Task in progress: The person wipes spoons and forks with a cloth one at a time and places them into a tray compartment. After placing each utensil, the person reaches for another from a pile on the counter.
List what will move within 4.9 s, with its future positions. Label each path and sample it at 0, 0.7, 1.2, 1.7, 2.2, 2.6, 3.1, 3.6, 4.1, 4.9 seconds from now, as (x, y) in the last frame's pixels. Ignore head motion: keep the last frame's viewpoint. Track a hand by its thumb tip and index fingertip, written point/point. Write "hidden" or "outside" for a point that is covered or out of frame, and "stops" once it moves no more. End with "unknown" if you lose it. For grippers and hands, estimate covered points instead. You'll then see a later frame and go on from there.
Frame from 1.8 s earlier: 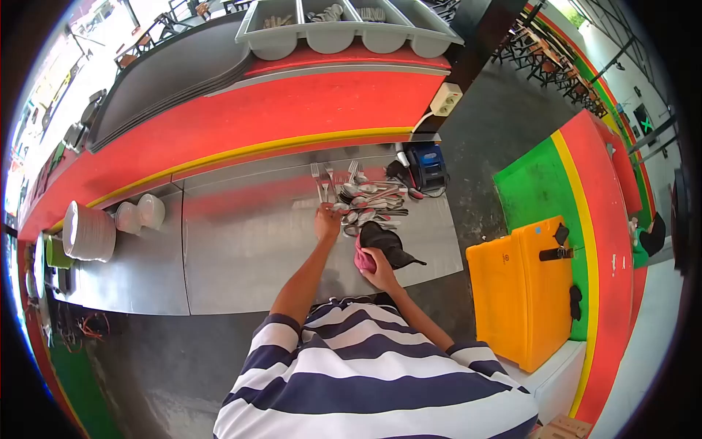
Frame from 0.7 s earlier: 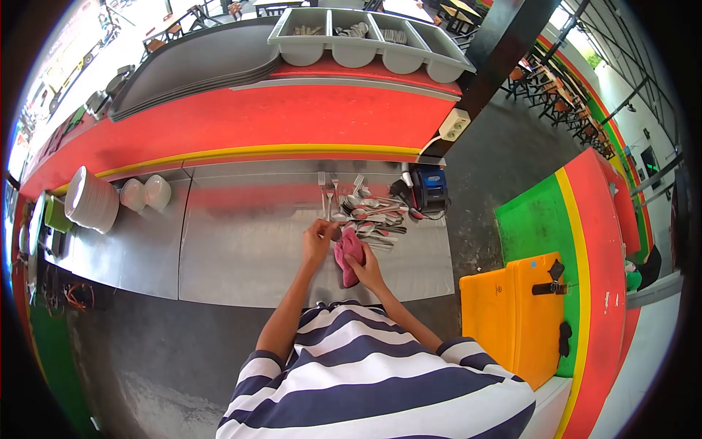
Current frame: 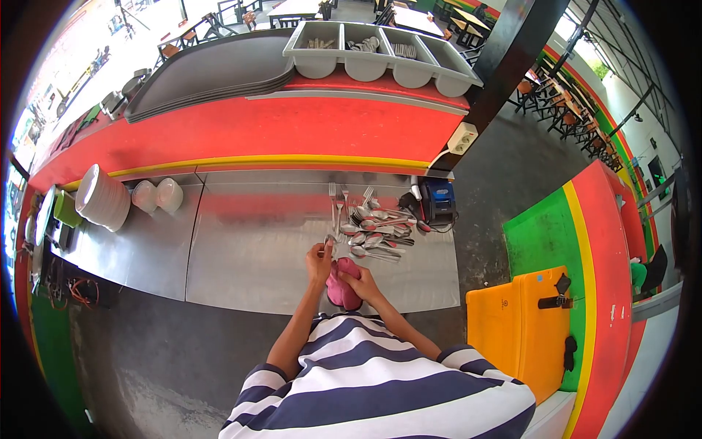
pink and black cloth: (343, 284) (347, 289) (354, 271) (373, 262) (385, 257) (397, 245) (401, 268) (408, 264) (415, 268) (413, 258)
metal spoon: (330, 246) (340, 260) (331, 244) (371, 268) (390, 271) (392, 261) (414, 258) (420, 269) (423, 261) (431, 272)
left hand: (332, 243)/(331, 251) (341, 258)/(342, 260) (331, 253)/(334, 256) (374, 271)/(371, 274) (394, 277)/(385, 276) (398, 271)/(392, 283) (418, 274)/(422, 284) (416, 291)/(417, 290) (422, 277)/(426, 286) (434, 278)/(432, 284)
right hand: (341, 273)/(340, 269) (342, 276)/(340, 272) (366, 255)/(355, 255) (379, 251)/(380, 249) (394, 246)/(396, 242) (415, 226)/(409, 227) (423, 252)/(416, 255) (429, 248)/(423, 247) (439, 249)/(429, 253) (429, 245)/(427, 243)

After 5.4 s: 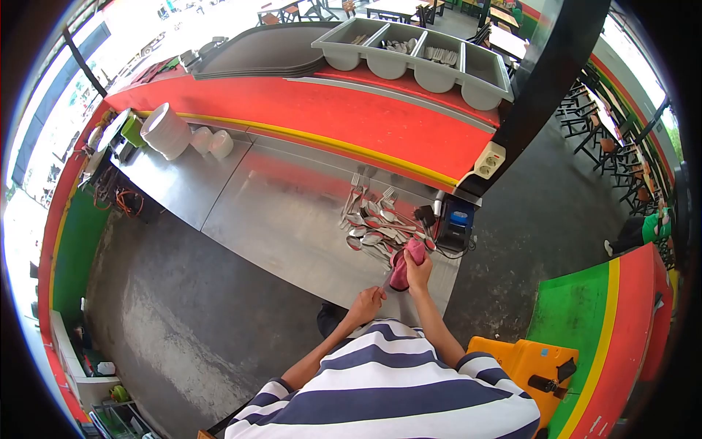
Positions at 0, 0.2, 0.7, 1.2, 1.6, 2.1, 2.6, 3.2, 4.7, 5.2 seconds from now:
pink and black cloth: (406, 263) (394, 263) (351, 256) (359, 259) (359, 259) (359, 259) (359, 259) (359, 259) (352, 256) (355, 274)
metal spoon: (387, 279) (370, 258) (322, 246) (317, 220) (364, 185) (447, 90) (491, 46) (478, 67) hidden hidden
left hand: (381, 289)/(382, 299) (361, 278)/(364, 288) (322, 251)/(329, 259) (314, 240)/(313, 242) (351, 209)/(353, 209) (435, 114)/(434, 112) (485, 62)/(481, 60) (476, 76)/(474, 73) (338, 224)/(335, 220) (340, 219)/(337, 221)
right hand: (406, 249)/(412, 247) (397, 246)/(400, 246) (338, 245)/(339, 241) (315, 228)/(315, 224) (357, 196)/(359, 190) (438, 99)/(441, 97) (484, 52)/(486, 53) (480, 77)/(486, 75) (337, 271)/(346, 251) (346, 279)/(358, 273)

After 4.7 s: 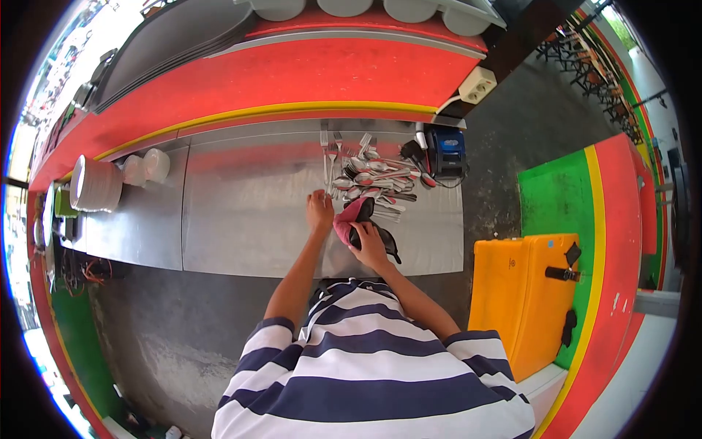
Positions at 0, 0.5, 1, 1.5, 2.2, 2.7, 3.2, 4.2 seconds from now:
pink and black cloth: (358, 224) (368, 241) (345, 235) (363, 229) (380, 213) (364, 227) (378, 224) (372, 239)
metal fork: (331, 170) (330, 176) (337, 210) (346, 254) (359, 233) (353, 209) (366, 240) (354, 207)
left hand: (328, 195)/(323, 193) (326, 189)/(323, 192) (340, 244)/(342, 237) (343, 251)/(343, 251) (340, 250)/(336, 248) (342, 235)/(346, 248) (363, 254)/(357, 269) (354, 234)/(357, 238)
right hand: (351, 247)/(352, 223) (364, 253)/(372, 240) (342, 236)/(347, 231) (367, 224)/(368, 220) (391, 206)/(391, 204) (364, 232)/(366, 227) (378, 219)/(382, 218) (367, 234)/(368, 221)

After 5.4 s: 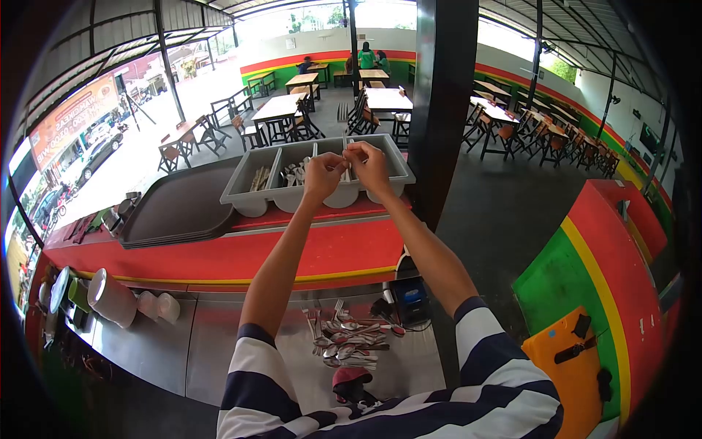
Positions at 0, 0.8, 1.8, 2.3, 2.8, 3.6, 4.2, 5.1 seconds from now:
pink and black cloth: (352, 384) (352, 384) (352, 384) (341, 386) (345, 383) (337, 383) (390, 369) (393, 402)
metal fork: (347, 143) (347, 161) hidden hidden hidden hidden hidden hidden
metal fork: hidden hidden hidden hidden (313, 327) (330, 364) (389, 380) (388, 384)
left hand: (347, 164)/(343, 163) (353, 176)/(348, 173) (319, 310)/(319, 306) (306, 353)/(304, 352) (315, 343)/(312, 341) (323, 378)/(324, 377) (389, 385)/(387, 387) (400, 409)/(404, 410)
right hand: (344, 152)/(348, 149) (349, 167)/(355, 165) (341, 331)/(342, 324) (326, 391)/(333, 370) (328, 385)/(335, 367) (337, 375)/(335, 372) (402, 352)/(395, 355) (397, 395)/(394, 397)

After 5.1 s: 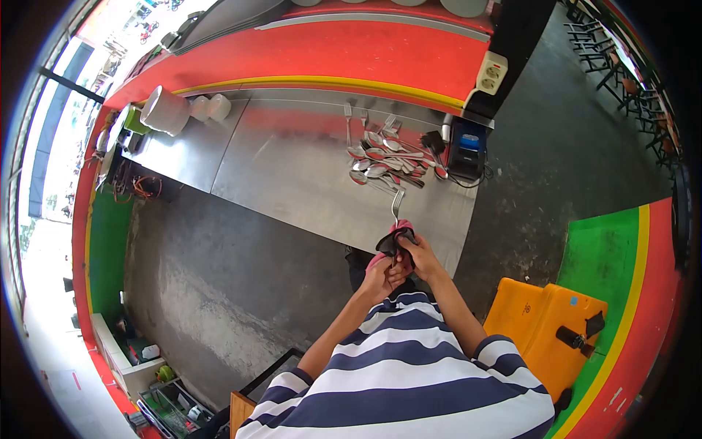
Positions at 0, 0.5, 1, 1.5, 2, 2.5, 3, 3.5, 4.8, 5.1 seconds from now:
pink and black cloth: (394, 246) (377, 232) (409, 197) (393, 242) (413, 250) (429, 231) (398, 219) stops
metal fork: (396, 219) (375, 242) (378, 237) (388, 216) (412, 261) (411, 264) (395, 230) (410, 202) outside outside
left hand: (394, 257)/(398, 260) (374, 249)/(378, 260) (364, 253)/(368, 266) (385, 247)/(391, 255) (410, 275)/(411, 288) (408, 286)/(411, 299) (400, 255)/(409, 265) (404, 233)/(406, 240) outside outside
right hand: (399, 238)/(396, 239) (388, 214)/(387, 215) (423, 182)/(426, 181) (385, 241)/(384, 240) (421, 233)/(418, 232) (431, 215)/(431, 211) (413, 233)/(412, 221) (404, 221)/(401, 226) outside outside

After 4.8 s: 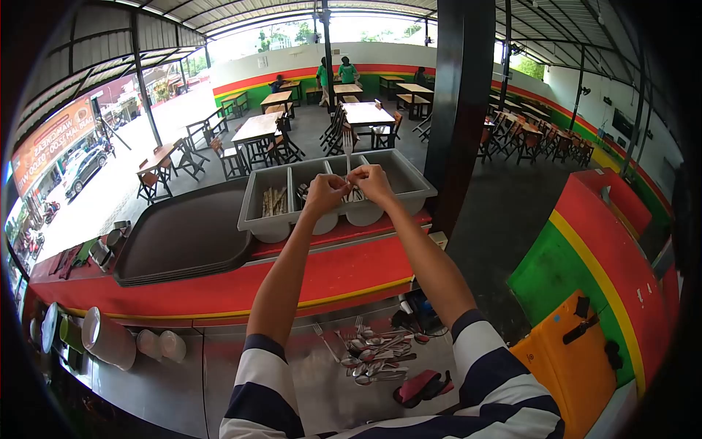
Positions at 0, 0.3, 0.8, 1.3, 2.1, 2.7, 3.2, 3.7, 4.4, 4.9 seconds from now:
pink and black cloth: (422, 387) (422, 387) (422, 387) (422, 387) (421, 389) (419, 389) (410, 394) (408, 391) (410, 385) (408, 381)
metal fork: (349, 160) (346, 176) (347, 189) hidden hidden hidden hidden hidden hidden hidden
metal fork: (326, 341) (326, 341) (326, 341) (326, 341) (322, 340) (326, 369) (366, 397) (411, 382) (412, 402) (408, 393)
left hand: (352, 187)/(343, 188) (351, 197)/(342, 195) (348, 192)/(342, 191) (344, 223)/(340, 223) (336, 357)/(330, 358) (334, 387)/(330, 390) (373, 414)/(372, 410) (409, 403)/(408, 403) (415, 413)/(416, 412) (407, 410)/(408, 413)
right hand: (347, 176)/(350, 177) (346, 191)/(351, 190) (349, 189)/(352, 188) (361, 200)/(358, 197) (418, 390)/(426, 374) (420, 389)/(425, 379) (420, 391)/(420, 388) (411, 384)/(410, 387) (413, 375)/(414, 377) (412, 373)/(415, 374)

